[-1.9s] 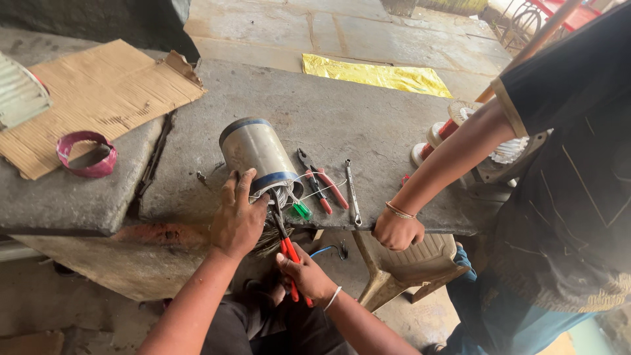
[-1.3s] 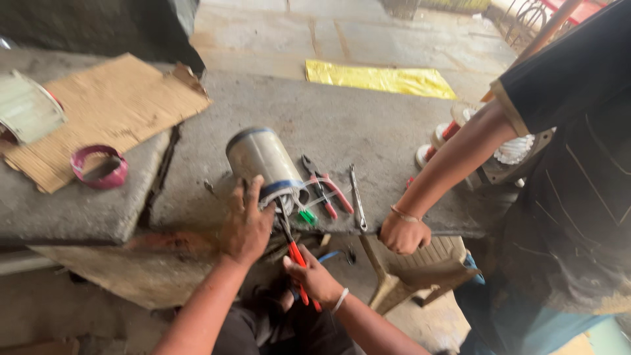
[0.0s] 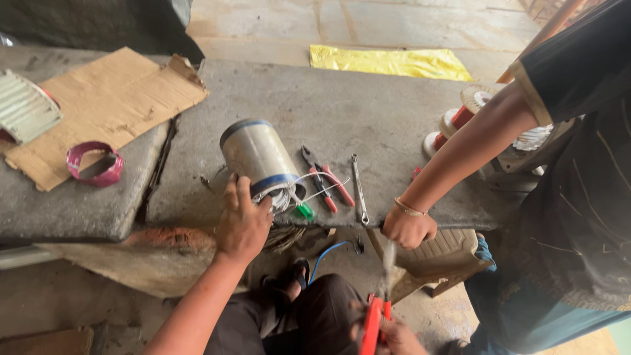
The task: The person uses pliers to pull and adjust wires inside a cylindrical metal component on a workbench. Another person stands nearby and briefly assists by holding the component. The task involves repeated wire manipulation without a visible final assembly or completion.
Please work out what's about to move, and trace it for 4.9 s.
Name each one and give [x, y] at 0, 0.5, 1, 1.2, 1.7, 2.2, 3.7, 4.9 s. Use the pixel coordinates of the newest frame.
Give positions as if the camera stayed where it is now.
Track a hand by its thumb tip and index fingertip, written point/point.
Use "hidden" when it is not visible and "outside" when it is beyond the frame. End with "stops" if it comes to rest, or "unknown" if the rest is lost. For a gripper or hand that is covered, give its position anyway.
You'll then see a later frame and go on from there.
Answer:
long pliers with bright red handles: [380, 304] [340, 324] [314, 333] [314, 336] [298, 257] [291, 249] [312, 301] [311, 293]
left hand: [269, 210]/[264, 199] [272, 209]/[273, 207] [278, 210]/[276, 196] [272, 206]/[267, 200] [271, 203]/[264, 197] [268, 201]/[269, 192] [279, 211]/[261, 204] [269, 192]/[277, 150]
right hand: [373, 308]/[356, 304] [344, 337]/[343, 326] [319, 347]/[318, 327] [322, 347]/[319, 325] [301, 276]/[290, 260] [292, 265]/[282, 254] [310, 314]/[308, 304] [311, 308]/[299, 304]

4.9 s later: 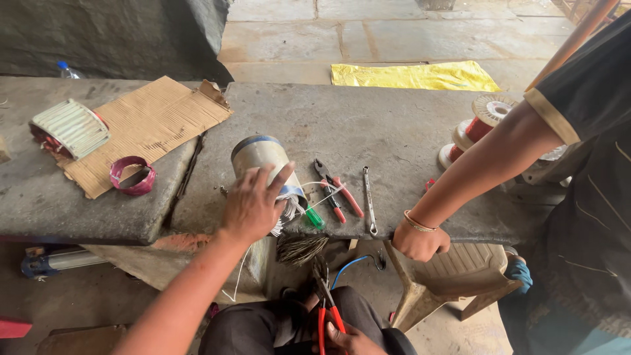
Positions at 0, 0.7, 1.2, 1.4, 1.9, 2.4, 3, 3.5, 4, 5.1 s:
long pliers with bright red handles: [328, 308] [316, 274] [311, 261] [312, 257] [312, 260] [311, 257] [309, 250] [307, 248] [319, 308] [312, 261]
metal cylindrical stator with blue bands and white wires: [266, 174] [277, 171] stops
left hand: [285, 204]/[291, 164] [291, 202]/[316, 175] [287, 199]/[312, 178] [287, 201]/[311, 179] [282, 199]/[300, 171] [284, 198]/[302, 172] [280, 198]/[301, 171] [282, 197]/[298, 168] [291, 205]/[305, 194] [297, 232]/[275, 195]
right hand: [327, 322]/[316, 319] [312, 294]/[305, 278] [308, 274]/[300, 269] [309, 271]/[303, 269] [305, 279]/[303, 265] [301, 273]/[300, 265] [296, 259]/[309, 229] [297, 257]/[298, 259] [315, 323]/[308, 314] [303, 274]/[302, 261]

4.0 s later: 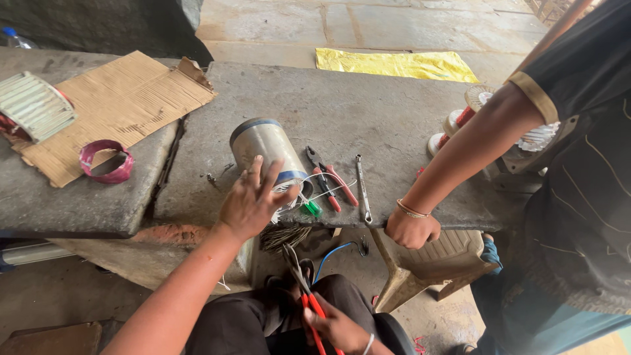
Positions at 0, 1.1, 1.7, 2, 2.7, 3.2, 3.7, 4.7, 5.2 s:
long pliers with bright red handles: [308, 295] [302, 249] [295, 235] [297, 235] [297, 232] [301, 232] [302, 236] [306, 300] [310, 293]
left hand: [281, 193]/[298, 182] [287, 220]/[264, 182] [284, 214]/[267, 183] [285, 215]/[269, 184] [283, 216]/[271, 186] [285, 216]/[271, 192] [283, 215]/[274, 191] [260, 216]/[265, 209] [293, 222]/[266, 206]
right hand: [304, 310]/[296, 301] [294, 262]/[291, 250] [285, 248]/[291, 217] [287, 251]/[304, 215] [287, 244]/[290, 223] [292, 242]/[301, 218] [290, 245]/[295, 250] [302, 315]/[301, 306] [305, 309]/[301, 305]

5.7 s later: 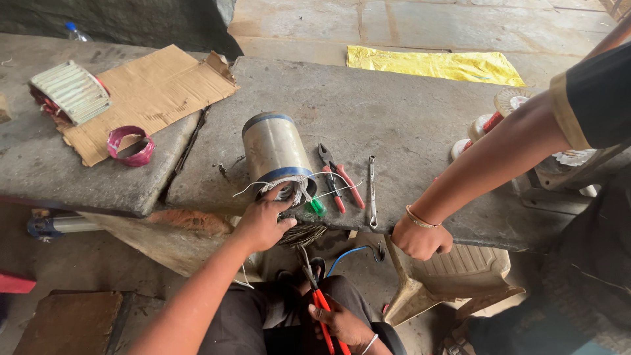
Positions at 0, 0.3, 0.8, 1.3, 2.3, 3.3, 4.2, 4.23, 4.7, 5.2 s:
long pliers with bright red handles: [317, 292] [320, 288] [321, 288] [321, 290] [331, 277] [305, 234] [303, 232] [302, 232] [301, 242] [303, 237]
left hand: [293, 222]/[291, 201] [300, 229]/[294, 217] [284, 188]/[293, 159] [287, 183]/[332, 163] [291, 183]/[313, 147] [290, 195]/[259, 160] [302, 178]/[282, 133] [311, 170]/[294, 130] [330, 143]/[319, 138] [331, 148]/[320, 143]
right hand: [310, 306]/[308, 305] [313, 303]/[311, 306] [315, 300]/[310, 307] [317, 303]/[311, 305] [327, 293]/[319, 289] [293, 241]/[295, 245] [296, 236]/[291, 236] [297, 236]/[292, 236] [295, 244]/[291, 249] [297, 243]/[293, 248]

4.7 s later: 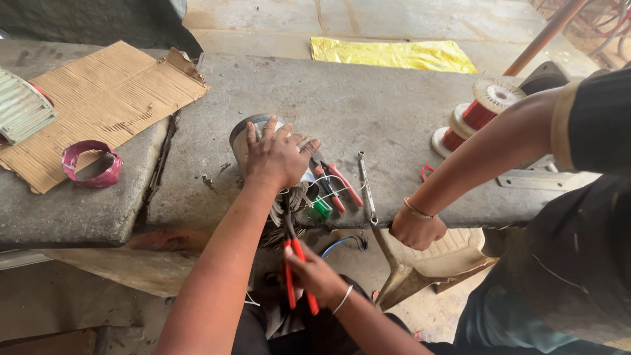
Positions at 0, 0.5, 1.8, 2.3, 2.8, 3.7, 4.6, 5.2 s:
long pliers with bright red handles: [293, 244] [294, 238] [332, 304] [324, 297] [324, 300] [326, 294] [333, 284] [321, 253]
left hand: [316, 141]/[301, 135] [317, 146]/[302, 141] [285, 145]/[281, 141] [292, 179]/[270, 155] [285, 180]/[241, 150] [291, 189]/[239, 159] [287, 186]/[245, 159] [289, 187]/[253, 159]
right hand: [287, 247]/[282, 252] [289, 245]/[284, 250] [333, 316]/[324, 319] [320, 305]/[316, 315] [319, 310]/[313, 317] [319, 305]/[315, 312] [334, 302]/[320, 301] [321, 264]/[313, 261]

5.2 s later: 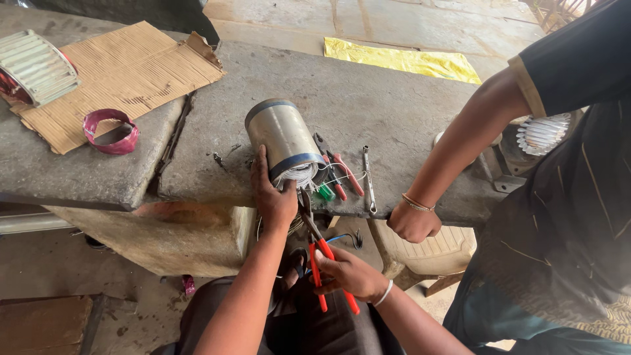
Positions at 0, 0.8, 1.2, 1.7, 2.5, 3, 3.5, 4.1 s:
long pliers with bright red handles: [318, 243] [323, 225] [322, 224] [319, 224] [313, 225] [310, 223] stops
right hand: [318, 252]/[310, 250] [317, 224]/[312, 231] [317, 224]/[312, 229] [312, 227]/[307, 233] [312, 223]/[305, 235] [304, 222]/[300, 234] [303, 223]/[297, 230] [297, 223]/[291, 227]

